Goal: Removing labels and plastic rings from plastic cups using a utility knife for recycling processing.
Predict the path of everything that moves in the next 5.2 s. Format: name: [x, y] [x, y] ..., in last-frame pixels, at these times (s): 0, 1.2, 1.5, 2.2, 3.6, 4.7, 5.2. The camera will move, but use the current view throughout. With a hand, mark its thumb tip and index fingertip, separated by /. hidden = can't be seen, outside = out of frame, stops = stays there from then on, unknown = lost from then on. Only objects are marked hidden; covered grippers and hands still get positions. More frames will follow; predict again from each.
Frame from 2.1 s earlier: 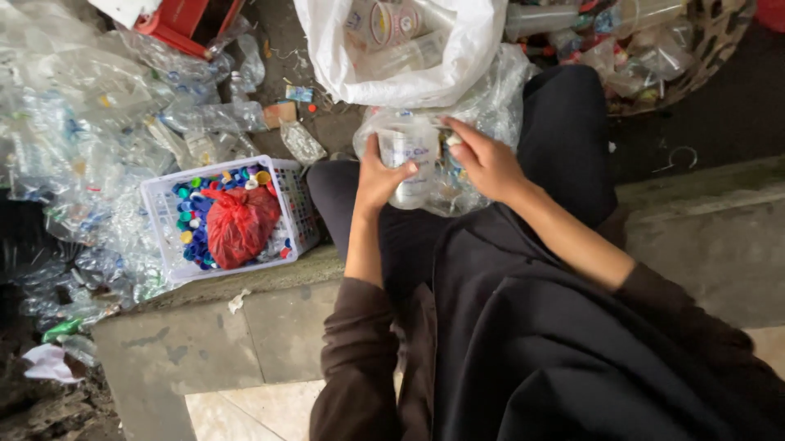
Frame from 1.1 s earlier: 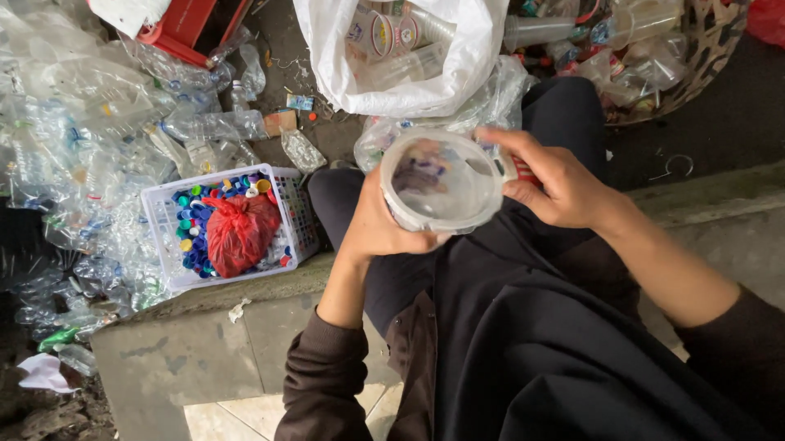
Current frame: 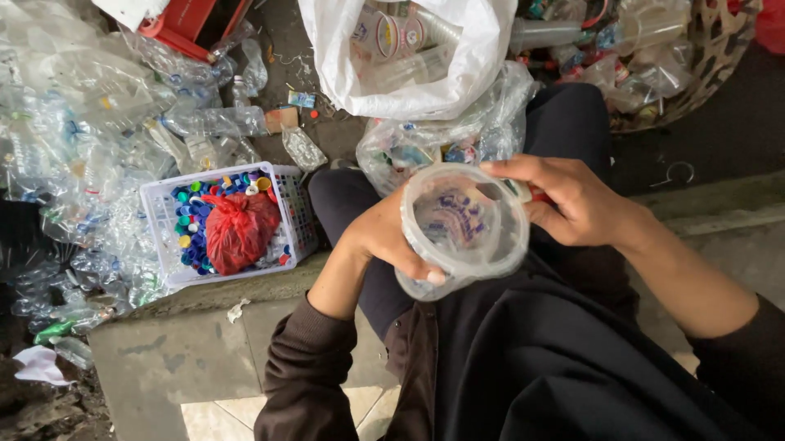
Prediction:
red and white utility knife: [521, 191] [505, 148] [498, 136] [504, 146] [532, 165] [506, 182] [476, 159]
translucent plastic cup with blue print: [456, 230] [433, 146] [452, 127] [487, 105] [444, 129] [422, 140] [447, 144]
left hand: [439, 281]/[476, 210] [365, 154]/[447, 158] [442, 175]/[423, 153] [473, 145]/[456, 95] [453, 174]/[445, 168] [444, 161]/[442, 161] [463, 166]/[459, 170]
right hand: [521, 214]/[487, 166] [498, 160]/[485, 128] [490, 148]/[488, 119] [494, 154]/[489, 121] [478, 163]/[473, 124] [463, 173]/[459, 142] [471, 163]/[462, 136]

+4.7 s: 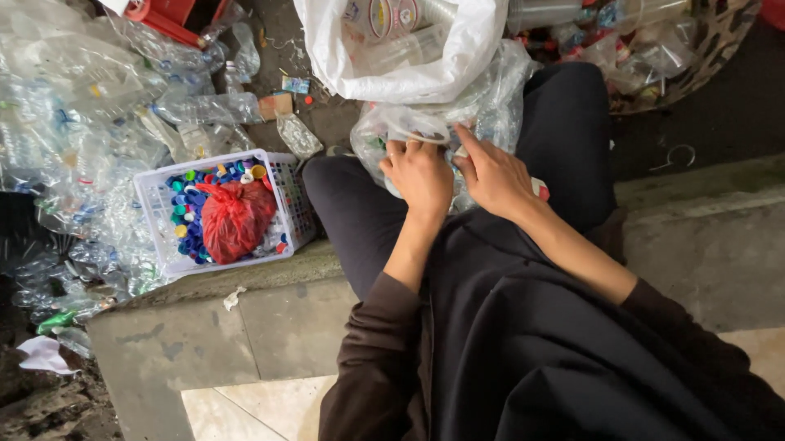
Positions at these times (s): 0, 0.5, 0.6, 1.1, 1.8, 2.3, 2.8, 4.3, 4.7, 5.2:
red and white utility knife: [503, 173] [472, 150] [510, 170] [504, 171] [532, 183] [525, 171] [522, 161] [580, 80] [504, 129] [497, 168]
translucent plastic cup with blue print: [412, 132] [437, 135] [432, 139] [416, 121] [378, 16] [392, 16] outside stops
clear plastic cup: hidden hidden hidden hidden hidden hidden hidden [556, 47] [471, 97] [412, 79]
left hand: [439, 152]/[437, 152] [458, 157]/[454, 162] [454, 162]/[447, 166] [425, 154]/[420, 152] [366, 70]/[364, 75] [369, 90]/[364, 78] [404, 79]/[366, 54] [371, 162]/[355, 146] [425, 121]/[465, 127] [390, 72]/[414, 54]
right hand: [459, 165]/[454, 133] [467, 154]/[457, 126] [464, 158]/[453, 129] [464, 146]/[470, 158] [513, 131]/[509, 154] [511, 124]/[506, 144] [510, 121]/[506, 136] [562, 77]/[558, 63] [495, 119]/[480, 106] [483, 134]/[478, 136]

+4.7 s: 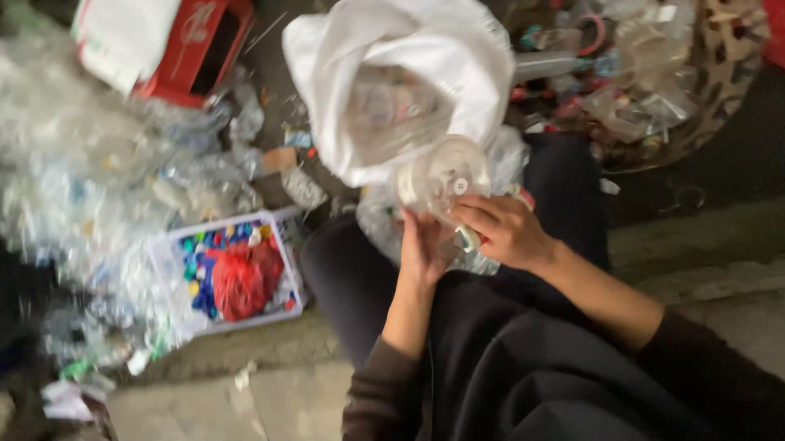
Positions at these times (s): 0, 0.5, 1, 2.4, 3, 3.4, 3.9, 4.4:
red and white utility knife: [481, 230] [480, 280] [426, 252] [435, 221] [487, 217] [430, 202] [442, 192] [451, 178]
clear plastic cup: [442, 180] [369, 205] [354, 191] [349, 198] [358, 181] [365, 178] stops
left hand: [398, 205]/[443, 196] [342, 212]/[367, 172] [335, 201]/[354, 169] [317, 209]/[343, 178] [338, 180]/[368, 161] [342, 187]/[374, 164] [351, 182]/[366, 162] [340, 179]/[370, 159]
right hand: [470, 216]/[450, 210] [457, 248]/[453, 245] [421, 262]/[434, 245] [434, 224]/[412, 207] [421, 215]/[412, 181] [432, 210]/[415, 196] [438, 195]/[421, 183] [441, 185]/[458, 175]

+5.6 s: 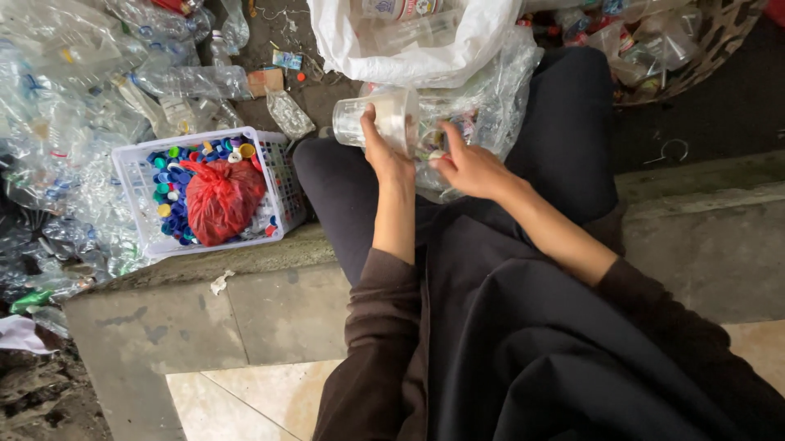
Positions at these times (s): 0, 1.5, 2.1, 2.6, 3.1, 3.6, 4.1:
red and white utility knife: [442, 158] [487, 164] [499, 142] [450, 150] [454, 143] [445, 145] [477, 142]
clear plastic cup: [377, 121] [383, 109] [393, 120] [382, 117] [370, 120] [384, 110] [385, 115]
left hand: [367, 100]/[375, 116] [389, 93]/[392, 104] [387, 100]/[391, 121] [381, 89]/[394, 103] [356, 100]/[371, 105] [387, 111]/[394, 110] [386, 102]/[401, 105]
right hand: [435, 166]/[440, 126] [432, 159]/[436, 126] [445, 138]/[441, 91] [436, 153]/[425, 136] [440, 152]/[447, 122] [436, 155]/[433, 135] [437, 147]/[445, 129]

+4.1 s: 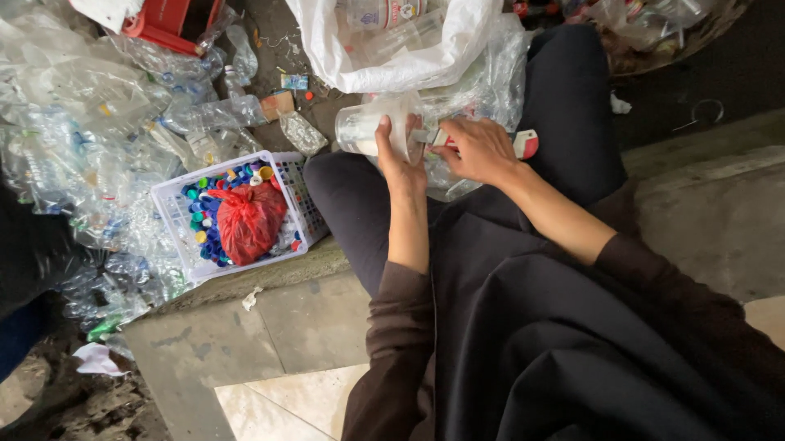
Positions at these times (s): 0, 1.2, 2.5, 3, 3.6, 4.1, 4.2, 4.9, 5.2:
red and white utility knife: [476, 141] [482, 139] [473, 151] [441, 148] [475, 151] [485, 142] [479, 145] [442, 142] [476, 152]
clear plastic cup: [380, 127] [435, 101] [411, 127] [410, 130] [411, 130] [417, 126] [416, 123] [406, 127] [409, 129]
left hand: [378, 116]/[396, 115] [399, 134]/[407, 145] [421, 152]/[425, 152] [417, 151]/[420, 147] [420, 154]/[419, 148] [432, 153]/[429, 142] [426, 149]/[423, 140] [414, 146]/[417, 148] [421, 153]/[420, 155]
right hand: [436, 151]/[442, 132] [455, 112]/[465, 123] [429, 154]/[445, 137] [435, 150]/[441, 142] [433, 156]/[443, 144] [443, 139]/[453, 131] [441, 143]/[450, 135] [438, 143]/[446, 139] [428, 154]/[438, 144]

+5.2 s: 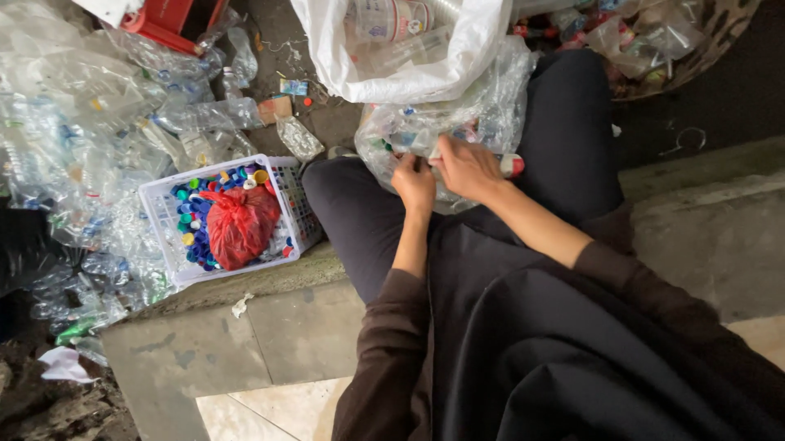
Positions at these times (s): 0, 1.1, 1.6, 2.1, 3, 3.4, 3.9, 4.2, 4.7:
red and white utility knife: [481, 162] [456, 153] [474, 159] [459, 130] [466, 146] [452, 146] [481, 164] [469, 163] [461, 139]
right hand: [434, 161]/[444, 152] [442, 157]/[431, 146] [436, 162]/[441, 146] [453, 138]/[458, 130] [444, 134]/[451, 133] [444, 147]/[446, 145] [438, 161]/[445, 150] [429, 156]/[438, 151] [450, 129]/[451, 138]

